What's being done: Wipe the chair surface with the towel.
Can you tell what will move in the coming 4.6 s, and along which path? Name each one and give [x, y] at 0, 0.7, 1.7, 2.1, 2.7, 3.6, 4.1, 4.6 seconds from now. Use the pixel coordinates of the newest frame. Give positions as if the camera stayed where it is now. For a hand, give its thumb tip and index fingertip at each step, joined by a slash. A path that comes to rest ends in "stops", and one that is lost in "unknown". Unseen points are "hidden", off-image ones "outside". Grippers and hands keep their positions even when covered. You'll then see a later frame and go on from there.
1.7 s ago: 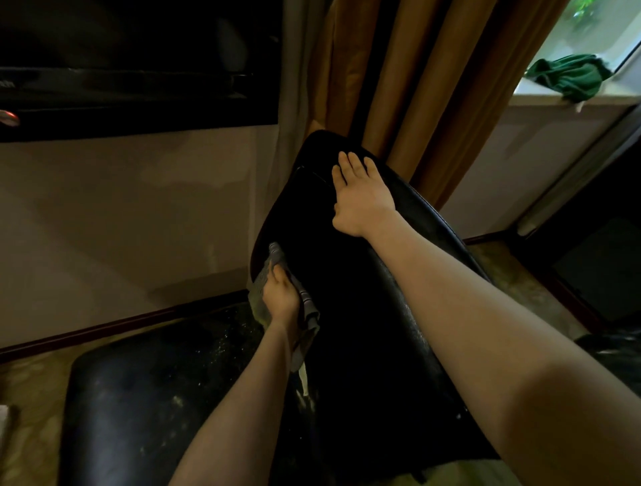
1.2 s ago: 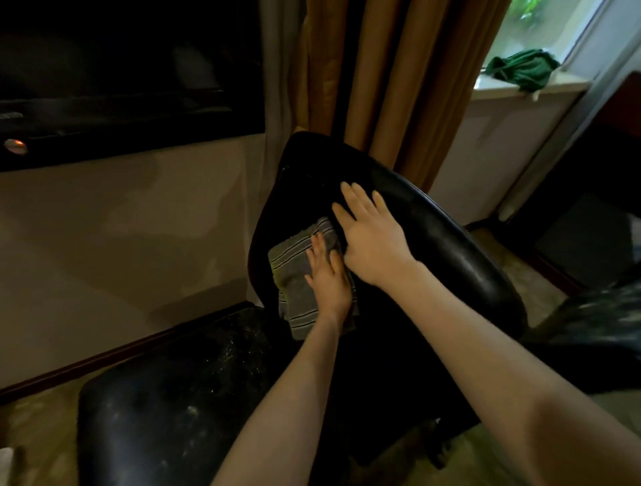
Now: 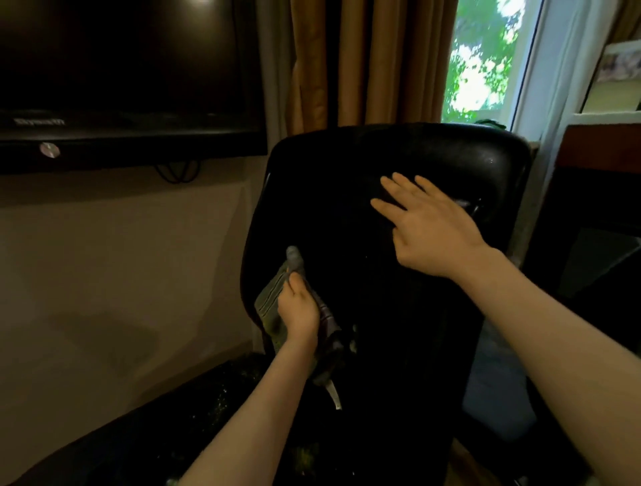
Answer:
grey striped towel: [297, 313] [341, 274] [296, 276] [315, 226] [311, 270] [312, 387] [356, 348] [347, 328]
left hand: [290, 274]/[294, 272] [377, 249]/[367, 220] [288, 239]/[292, 232] [343, 191]/[331, 174] [337, 248]/[327, 225] [297, 335]/[306, 327] [373, 271]/[385, 283] [340, 277]/[350, 260]
right hand: [384, 226]/[367, 184] [417, 252]/[423, 210] [371, 320]/[371, 272] [373, 296]/[379, 253] [378, 286]/[378, 247] [380, 376]/[364, 342] [380, 390]/[377, 380] [366, 357]/[380, 337]

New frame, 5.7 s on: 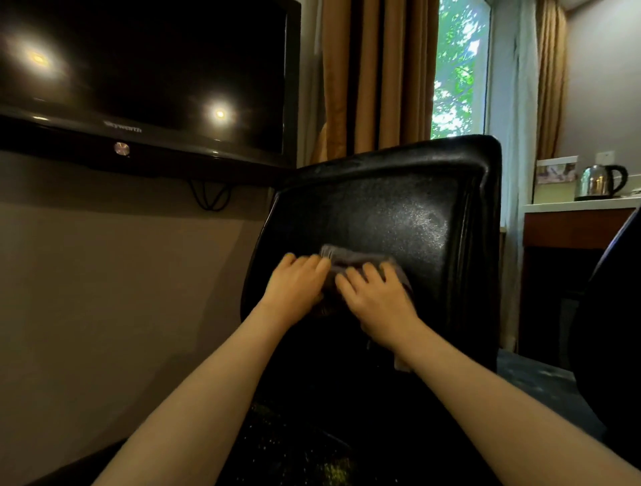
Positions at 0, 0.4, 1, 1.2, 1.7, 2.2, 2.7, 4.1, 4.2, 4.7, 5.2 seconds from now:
grey striped towel: [351, 281] [327, 256] [297, 322] [310, 301] [329, 421] [360, 278] [376, 288] [441, 270] [438, 268] [432, 368] [435, 427]
left hand: [321, 289]/[325, 267] [272, 268]/[285, 235] [282, 341]/[278, 320] [296, 318]/[293, 299] [313, 416]/[309, 403] [352, 282]/[347, 253] [368, 303]/[364, 277] [440, 288]/[423, 252] [434, 278]/[433, 236] [427, 396]/[428, 354] [431, 427]/[440, 402]
right hand: [357, 301]/[354, 298] [326, 247]/[317, 229] [297, 331]/[302, 334] [310, 334]/[300, 307] [341, 417]/[327, 386] [375, 292]/[360, 253] [381, 306]/[373, 262] [464, 290]/[455, 249] [456, 280]/[444, 239] [450, 401]/[436, 355] [466, 453]/[451, 403]

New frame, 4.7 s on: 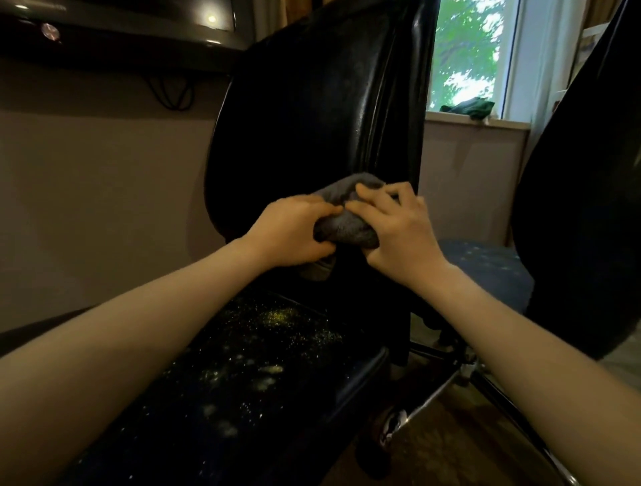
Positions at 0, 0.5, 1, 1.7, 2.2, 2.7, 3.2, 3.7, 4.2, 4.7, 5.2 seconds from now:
grey striped towel: [346, 218] [345, 269] [330, 322] [312, 310] [315, 313] [248, 339] [226, 359] [295, 337] [211, 336] [131, 392] [120, 448]
left hand: [336, 241]/[344, 207] [337, 265]/[354, 249] [308, 294]/[328, 273] [277, 308]/[293, 301] [134, 426]/[151, 403] [129, 427]/[146, 412] [130, 425]/[137, 418] [132, 424]/[137, 415] [87, 395]/[120, 382] [10, 477]/[10, 456] [4, 476]/outside
right hand: [365, 249]/[350, 207] [373, 289]/[365, 250] [341, 322]/[354, 311] [330, 302]/[343, 300] [327, 308]/[346, 306] [251, 326]/[277, 319] [214, 353]/[238, 341] [294, 338]/[316, 329] [220, 318]/[245, 309] [122, 381]/[149, 377] [139, 455]/[122, 435]

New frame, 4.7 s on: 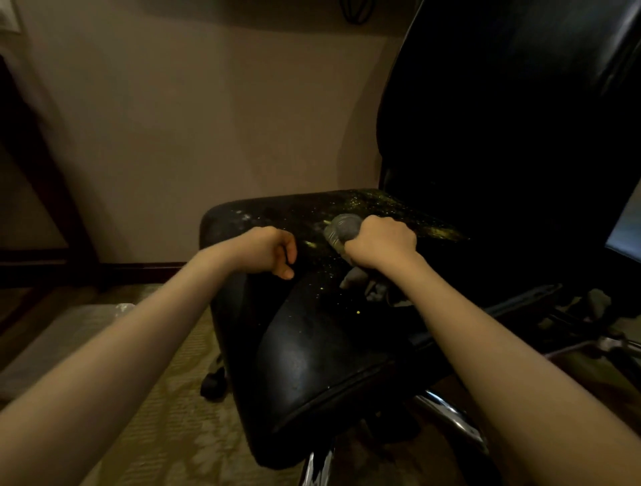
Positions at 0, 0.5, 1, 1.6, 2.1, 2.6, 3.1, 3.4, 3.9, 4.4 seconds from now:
grey striped towel: [353, 248] [366, 274] [367, 244] [320, 262] [325, 278] [296, 256] [314, 262] [298, 303] [293, 254] [292, 259]
left hand: [287, 276]/[292, 263] [287, 274]/[279, 261] [283, 273]/[275, 265] [272, 265]/[286, 263] [270, 270]/[282, 270] [278, 274]/[286, 272] [277, 265]/[282, 260] [252, 279]/[274, 270] [261, 254]/[273, 257] [256, 271]/[270, 257]
right hand: [348, 239]/[364, 242] [377, 281]/[367, 266] [379, 236]/[366, 213] [333, 245]/[320, 223] [336, 256]/[318, 236] [316, 245]/[303, 239] [341, 244]/[322, 223] [317, 281]/[297, 257] [317, 248]/[312, 229] [309, 246]/[311, 229]

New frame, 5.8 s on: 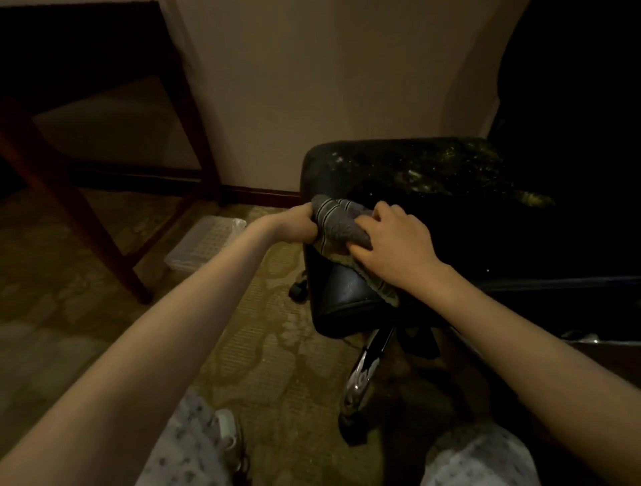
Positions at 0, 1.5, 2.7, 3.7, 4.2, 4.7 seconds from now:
grey striped towel: [343, 233] [397, 229] [342, 241] [395, 255] [386, 269] [385, 311]
left hand: [315, 234]/[327, 219] [367, 231]/[370, 222] [295, 217]/[291, 219] [389, 268]/[382, 246] [379, 281]/[379, 258] [364, 313]/[377, 298]
right hand: [345, 238]/[351, 214] [401, 238]/[411, 212] [343, 228]/[328, 215] [389, 252]/[379, 232] [388, 263]/[385, 232] [379, 303]/[376, 284]

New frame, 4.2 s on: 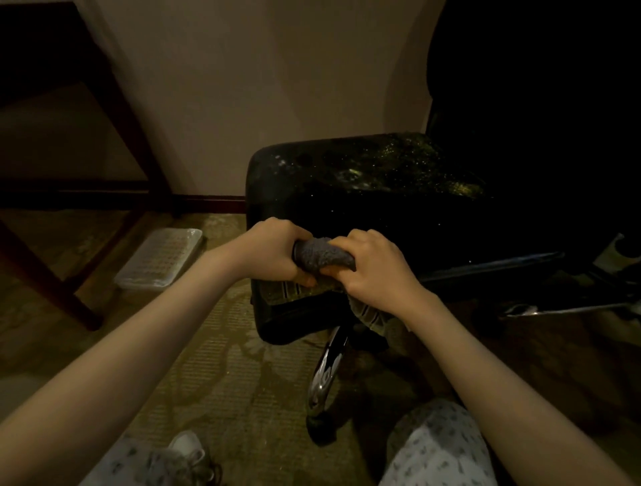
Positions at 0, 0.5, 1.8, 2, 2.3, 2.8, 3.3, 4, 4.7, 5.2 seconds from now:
grey striped towel: [322, 269] [317, 312] [260, 269] [286, 229] [345, 232] [517, 243] [489, 199] [508, 208] [336, 198] [369, 197]
left hand: [316, 282]/[316, 258] [296, 317]/[309, 300] [242, 262]/[250, 256] [273, 225]/[278, 213] [339, 226]/[344, 203] [416, 229]/[424, 210] [443, 227]/[461, 204] [408, 228]/[422, 214] [305, 221]/[293, 205] [277, 219]/[271, 211]
right hand: [323, 263]/[319, 233] [310, 305]/[308, 286] [253, 254]/[266, 258] [280, 216]/[288, 223] [347, 222]/[352, 223] [536, 244]/[556, 244] [505, 205]/[522, 197] [532, 204]/[544, 195] [339, 196]/[351, 194] [372, 197]/[385, 200]

